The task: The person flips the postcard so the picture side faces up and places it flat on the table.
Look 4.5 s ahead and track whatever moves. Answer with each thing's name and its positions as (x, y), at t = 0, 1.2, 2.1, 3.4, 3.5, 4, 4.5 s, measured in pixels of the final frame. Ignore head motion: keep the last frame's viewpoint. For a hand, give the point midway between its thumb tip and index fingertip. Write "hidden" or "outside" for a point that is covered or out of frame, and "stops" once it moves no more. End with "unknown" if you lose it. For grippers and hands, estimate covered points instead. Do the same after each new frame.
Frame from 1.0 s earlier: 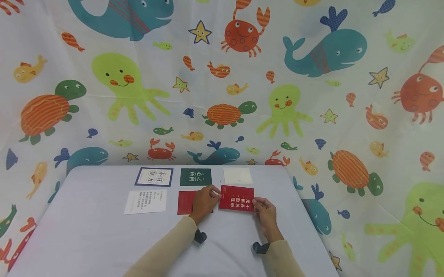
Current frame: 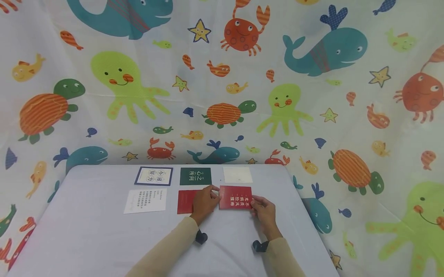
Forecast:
left hand: (216, 194) (217, 197) (218, 195) (218, 192) (218, 190) (221, 187) (220, 182)
right hand: (249, 201) (250, 202) (250, 200) (252, 199) (252, 199) (252, 194) (249, 186)

